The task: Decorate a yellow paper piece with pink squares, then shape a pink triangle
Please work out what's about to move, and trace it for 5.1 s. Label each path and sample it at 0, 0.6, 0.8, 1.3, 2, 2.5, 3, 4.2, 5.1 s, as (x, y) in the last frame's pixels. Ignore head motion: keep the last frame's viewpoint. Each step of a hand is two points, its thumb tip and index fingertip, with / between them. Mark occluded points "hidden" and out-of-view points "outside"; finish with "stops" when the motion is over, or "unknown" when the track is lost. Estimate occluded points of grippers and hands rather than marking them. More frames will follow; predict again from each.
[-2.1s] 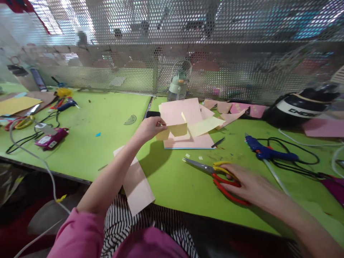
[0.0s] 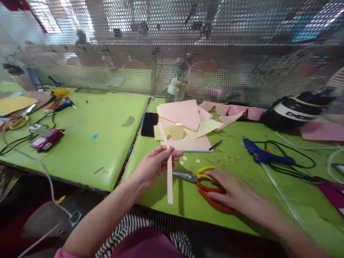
narrow pink paper strip: (169, 165) (173, 165) (173, 158) (174, 158) (181, 167) (181, 169) (182, 169) (181, 183) (181, 185)
left hand: (172, 148)/(173, 151) (177, 162)/(174, 164) (178, 165)/(178, 170) (179, 172)/(180, 172) (182, 179)/(182, 181) (184, 176)/(181, 184) (182, 176)/(181, 184) (164, 182)/(163, 186) (162, 180)/(162, 186)
right hand: (207, 188)/(202, 175) (176, 170)/(172, 170) (175, 167)/(176, 172) (181, 163)/(183, 156) (179, 157)/(181, 163) (180, 158)/(179, 162) (183, 155)/(183, 161) (200, 184)/(198, 188) (202, 186)/(200, 191)

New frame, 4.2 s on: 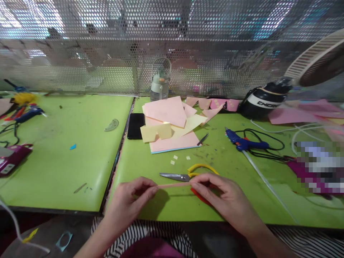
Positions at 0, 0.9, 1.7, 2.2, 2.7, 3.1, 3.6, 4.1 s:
narrow pink paper strip: (174, 186) (174, 187) (174, 202) (170, 200) (167, 197) (167, 189) (169, 187) (166, 194)
left hand: (156, 188)/(156, 191) (154, 186)/(154, 192) (165, 203)/(170, 205) (160, 200)/(162, 206) (153, 195)/(163, 194) (149, 189)/(153, 193) (150, 185)/(151, 189) (153, 193)/(157, 196)
right hand: (193, 183)/(191, 187) (194, 185)/(193, 190) (182, 197)/(182, 203) (176, 197)/(178, 203) (177, 194)/(177, 199) (187, 188)/(187, 194) (205, 171)/(199, 160) (175, 195)/(175, 197)

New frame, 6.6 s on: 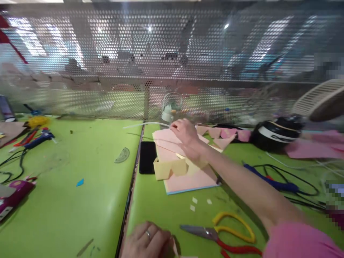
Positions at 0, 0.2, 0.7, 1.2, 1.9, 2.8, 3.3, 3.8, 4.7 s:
narrow pink paper strip: (175, 248) outside outside outside (171, 231) (172, 244) (175, 252) (175, 256) (178, 251)
long translucent glue stick: (149, 124) (172, 117) (284, 137) hidden hidden hidden hidden hidden hidden
left hand: (167, 237)/(170, 238) (163, 239)/(167, 239) (162, 237)/(165, 236) (161, 235)/(165, 236) (155, 224)/(155, 231) (167, 226)/(169, 231) (173, 233)/(174, 237) (175, 237)/(179, 237) outside/(187, 250)
right hand: (169, 127)/(170, 125) (206, 141)/(205, 143) (258, 148)/(256, 146) (274, 140)/(270, 136) (182, 239)/(179, 223) (194, 246)/(185, 232) outside outside (172, 253)/(175, 223)

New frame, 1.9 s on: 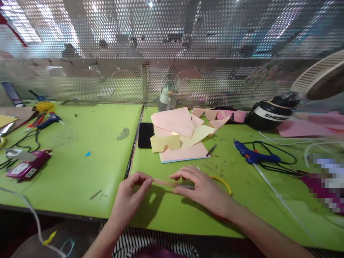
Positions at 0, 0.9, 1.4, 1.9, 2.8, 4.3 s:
narrow pink paper strip: (164, 183) (163, 188) (165, 192) (164, 194) (168, 194) (171, 193)
left hand: (151, 178)/(151, 184) (159, 176)/(161, 182) (164, 180)/(165, 186) (165, 182)/(170, 186) (171, 204)/(175, 195) (165, 195)/(168, 195)
right hand: (172, 188)/(171, 179) (180, 190)/(174, 183) (179, 208)/(171, 209) (172, 208)/(166, 211) (162, 191)/(167, 178) (174, 191)/(178, 193)

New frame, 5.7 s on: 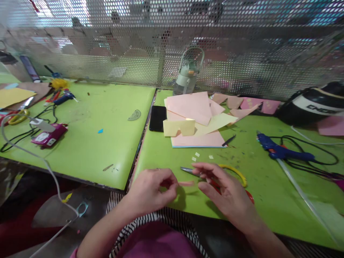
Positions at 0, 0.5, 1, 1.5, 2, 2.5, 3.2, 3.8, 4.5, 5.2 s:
narrow pink paper strip: (185, 184) (188, 183) (187, 182) (186, 175) (189, 183) (187, 176) (189, 178) (189, 181) (194, 180) (191, 177)
left hand: (173, 185)/(174, 188) (182, 176)/(182, 180) (172, 159)/(171, 163) (190, 172)/(182, 175) (194, 179)/(186, 180) (187, 179)/(188, 180) (188, 183)/(194, 184) (185, 182)/(188, 189) (199, 186)/(198, 181) (191, 178)/(194, 181)
right hand: (192, 180)/(190, 166) (191, 184)/(192, 191) (187, 186)/(191, 194) (193, 179)/(191, 181) (197, 185)/(191, 187) (191, 177)/(192, 180) (192, 177)/(193, 181) (189, 180)/(187, 177) (199, 177)/(198, 183) (193, 173)/(195, 179)

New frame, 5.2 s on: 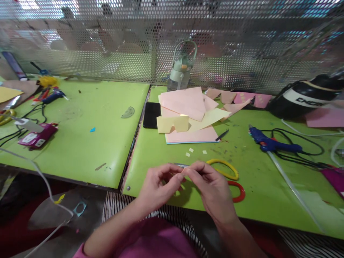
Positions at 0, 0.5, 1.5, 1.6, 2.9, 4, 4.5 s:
scissors with red and yellow handles: (206, 171) (206, 171) (206, 171) (206, 171) (206, 171) (206, 173) (228, 159)
narrow pink paper strip: (184, 172) (181, 176) (184, 176) (184, 176) (185, 172) (176, 163) (171, 143)
left hand: (184, 173)/(187, 176) (183, 174)/(180, 183) (184, 176)/(184, 182) (185, 175)/(184, 183) (188, 177)/(187, 177) (178, 164)/(175, 168) (172, 144)/(168, 146)
right hand: (185, 168)/(188, 174) (186, 178)/(181, 177) (192, 180)/(185, 177) (191, 181)/(184, 178) (186, 168)/(186, 172) (215, 181)/(208, 170) (222, 165)/(228, 162)

